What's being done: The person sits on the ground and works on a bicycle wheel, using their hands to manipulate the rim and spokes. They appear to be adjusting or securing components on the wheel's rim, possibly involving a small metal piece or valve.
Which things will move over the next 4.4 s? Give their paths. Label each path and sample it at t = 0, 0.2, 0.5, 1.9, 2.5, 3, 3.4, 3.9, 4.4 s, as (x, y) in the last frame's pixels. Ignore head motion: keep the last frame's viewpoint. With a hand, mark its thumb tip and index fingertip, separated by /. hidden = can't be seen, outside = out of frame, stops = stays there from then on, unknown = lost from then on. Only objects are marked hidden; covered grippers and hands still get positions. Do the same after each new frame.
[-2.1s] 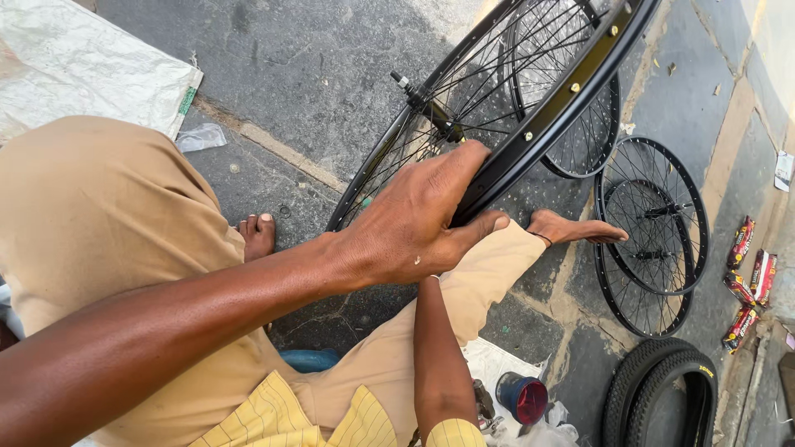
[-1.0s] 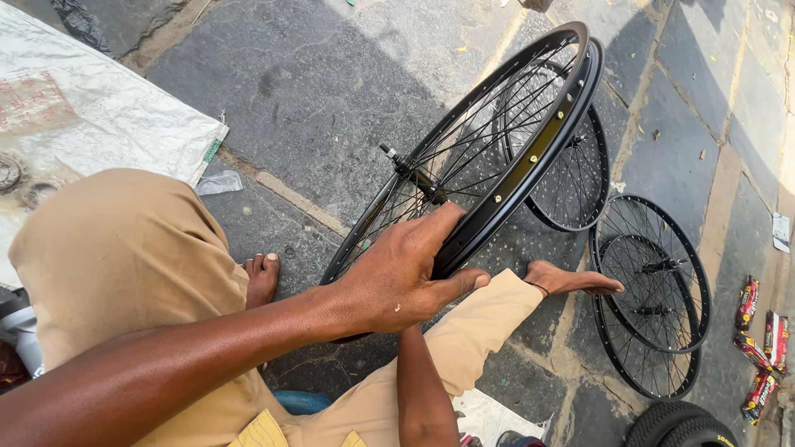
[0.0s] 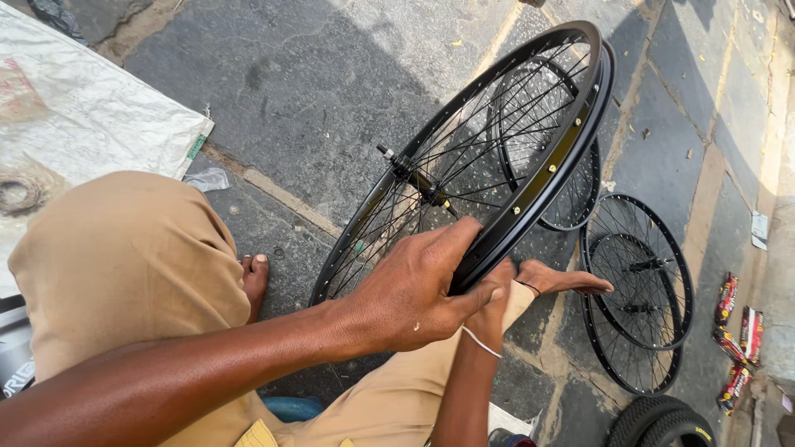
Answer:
black spoked bicycle wheel: (462, 176) (455, 182) (448, 198) (473, 226) (472, 234) (474, 236) (466, 233) (469, 251) (455, 226)
left hand: (499, 296)/(476, 266) (505, 298)/(470, 267) (505, 298)/(479, 270) (347, 218)/(377, 208) (358, 223)/(374, 215) (364, 223)/(391, 216) (354, 222)/(385, 217) (464, 263)/(462, 236) (473, 273)/(488, 245)
right hand: (486, 242)/(481, 234) (559, 279)/(561, 265) (506, 272)/(530, 226) (520, 94)/(482, 112) (528, 112)/(491, 121) (531, 117)/(490, 131) (526, 114)/(486, 142) (585, 136)/(548, 156) (596, 133)/(556, 138)

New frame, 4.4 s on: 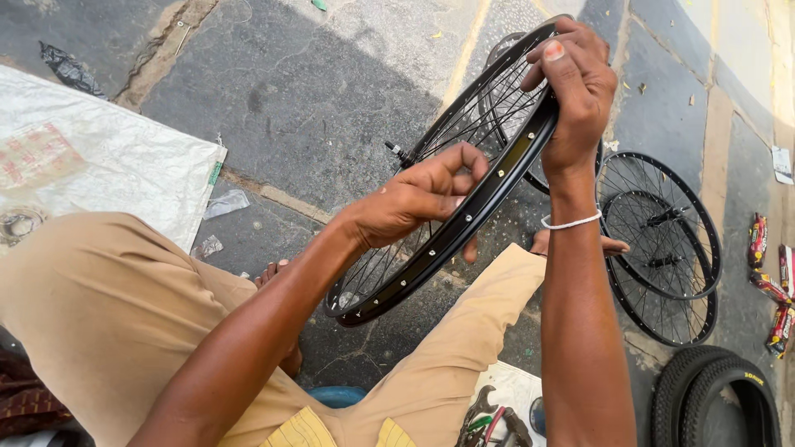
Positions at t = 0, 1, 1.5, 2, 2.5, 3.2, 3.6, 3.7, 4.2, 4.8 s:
black spoked bicycle wheel: (450, 174) (458, 166) (448, 178) (484, 154) (464, 228) (436, 229) (462, 247) (466, 250) (485, 257) (504, 222)
small round metal spoke wrench: hidden hidden hidden (457, 262) (564, 248) (459, 287) (440, 287) (440, 295) (460, 290) (497, 281)
left hand: (472, 208)/(482, 181) (470, 195)/(476, 166) (461, 164)/(464, 150) (447, 214)/(447, 172) (408, 242)/(413, 212) (356, 222)/(356, 183) (379, 229)/(380, 195) (384, 233)/(384, 197) (390, 243)/(421, 213) (458, 261)/(469, 238)
right hand: (555, 49)/(527, 69) (581, 55)/(557, 58) (408, 293)/(415, 292) (447, 255)/(450, 263) (550, 252)/(550, 260) (454, 284)/(448, 291) (435, 283)/(429, 291) (436, 288)/(431, 296) (392, 323)/(396, 323) (494, 284)/(490, 289)

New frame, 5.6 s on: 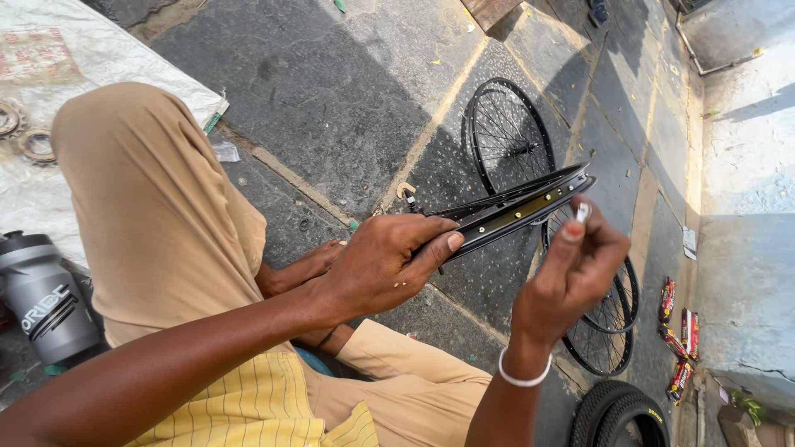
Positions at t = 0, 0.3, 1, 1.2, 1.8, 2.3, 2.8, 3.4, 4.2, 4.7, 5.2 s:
black spoked bicycle wheel: (497, 214) (478, 222) (465, 186) (475, 216) (425, 231) (412, 214) (407, 212) (404, 208) (416, 211) (407, 211) (401, 207)
small round metal spoke wrench: (581, 214) (606, 137) (431, 262) (419, 292) (371, 255) (322, 233) (312, 229) (305, 224) (336, 216) (332, 233) (315, 232)
left hand: (458, 242)/(459, 235) (414, 284)/(402, 251) (379, 262)/(384, 214) (375, 271)/(378, 226) (309, 239)/(307, 218) (305, 214)/(303, 208) (295, 202)/(291, 196) (289, 205)/(286, 199) (328, 170)/(307, 197) (277, 222)/(272, 222) (274, 216)/(275, 209)
right hand: (575, 225)/(572, 227) (609, 143)/(597, 146) (430, 274)/(426, 271) (421, 290)/(415, 291) (352, 268)/(386, 244) (323, 249)/(328, 225) (302, 242)/(330, 198) (304, 236)/(322, 203) (335, 233)/(346, 217) (320, 246)/(335, 226) (318, 247)/(317, 223)

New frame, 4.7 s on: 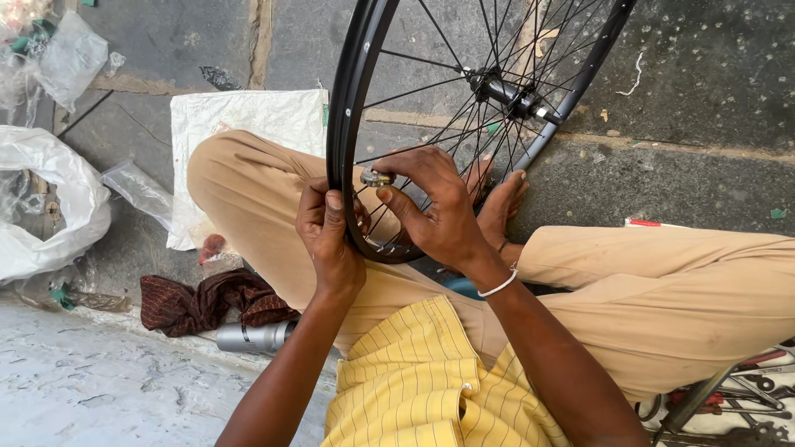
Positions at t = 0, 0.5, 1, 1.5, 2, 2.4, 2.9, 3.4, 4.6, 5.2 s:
black spoked bicycle wheel: (482, 89) (475, 88) (484, 90) (466, 99) (456, 89) (444, 111) (431, 107) (452, 97) (442, 93) (446, 100)
small round metal spoke wrench: (376, 178) (360, 186) (366, 189) (356, 180) (342, 183) (356, 178) (336, 174) (342, 172) (332, 166) (338, 170)
left hand: (328, 195)/(341, 191) (329, 189)/(340, 179) (333, 187)/(341, 177) (324, 185)/(336, 176) (316, 188)/(328, 185) (322, 178)/(338, 164) (308, 173)/(326, 163) (308, 173)/(323, 169) stops
right hand: (372, 196)/(374, 170) (367, 199)/(361, 176) (368, 206)/(354, 166) (352, 192)/(353, 160) (350, 201)/(342, 167) (360, 185)/(362, 162) (344, 188)/(345, 170) (346, 186)/(351, 168) (336, 184)/(345, 163) (339, 188)/(347, 174)

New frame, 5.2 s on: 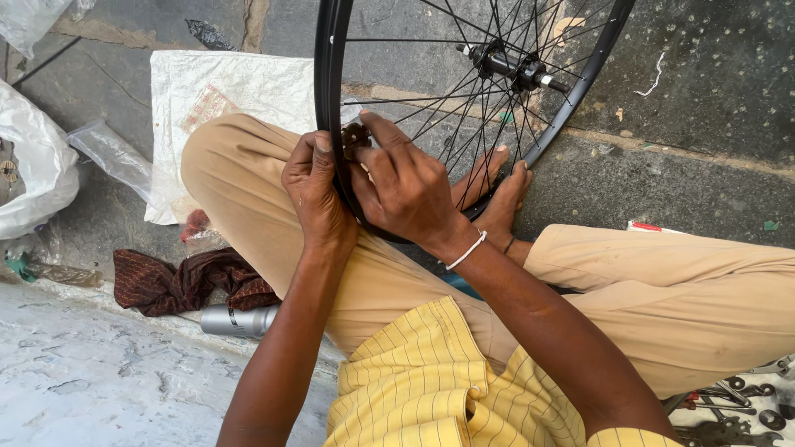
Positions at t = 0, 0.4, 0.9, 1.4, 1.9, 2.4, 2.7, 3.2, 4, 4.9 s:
small round metal spoke wrench: (355, 137) (346, 141) (404, 152) (363, 157) (365, 159) (360, 154) (367, 160) (357, 157) (344, 136) (341, 132)
left hand: (320, 134)/(337, 136) (304, 122)/(324, 138) (322, 142)/(350, 159) (325, 144)/(341, 151) (328, 145)/(345, 149) (322, 144)/(340, 148) (326, 150)/(342, 156) (313, 137)/(329, 133) (310, 135)/(327, 141) (310, 134)/(325, 128)
right hand: (354, 157)/(367, 141) (349, 164)/(356, 137) (398, 179)/(412, 149) (364, 171)/(369, 145) (372, 170)/(365, 117) (368, 180)/(362, 144) (371, 182)/(359, 136) (354, 184)/(363, 160) (355, 154)/(351, 119) (351, 159)/(350, 116)

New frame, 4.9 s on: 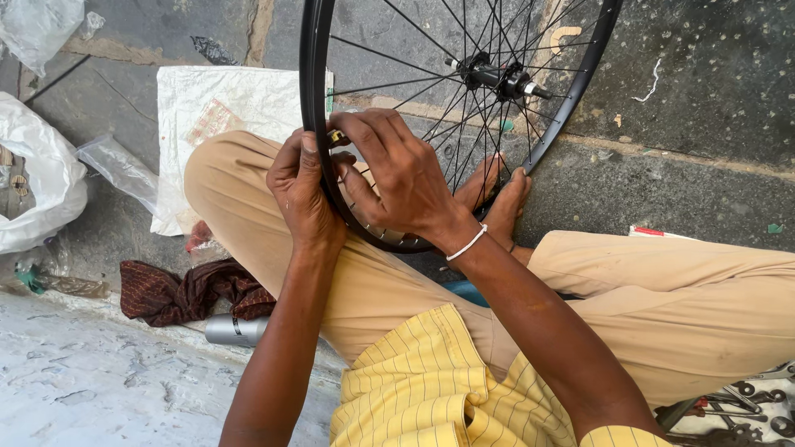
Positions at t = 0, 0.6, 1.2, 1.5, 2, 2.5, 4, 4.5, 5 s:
small round metal spoke wrench: (338, 138) (340, 134) (341, 141) (333, 132) (397, 133) (351, 141) (346, 146) (347, 146) (354, 148)
left hand: (307, 141)/(322, 135) (306, 138)/(320, 133) (308, 141)/(322, 136) (304, 143)/(317, 140) (302, 114)/(336, 140) (316, 141)/(334, 147) (316, 143)/(334, 137) (314, 142)/(332, 132) (298, 126)/(325, 131)
right hand: (348, 164)/(345, 122) (346, 158)/(350, 137) (350, 152)/(351, 126) (351, 168)/(339, 124) (381, 146)/(399, 118) (359, 171)/(353, 121) (361, 165)/(355, 119) (361, 161)/(350, 111) (348, 166)/(356, 144)

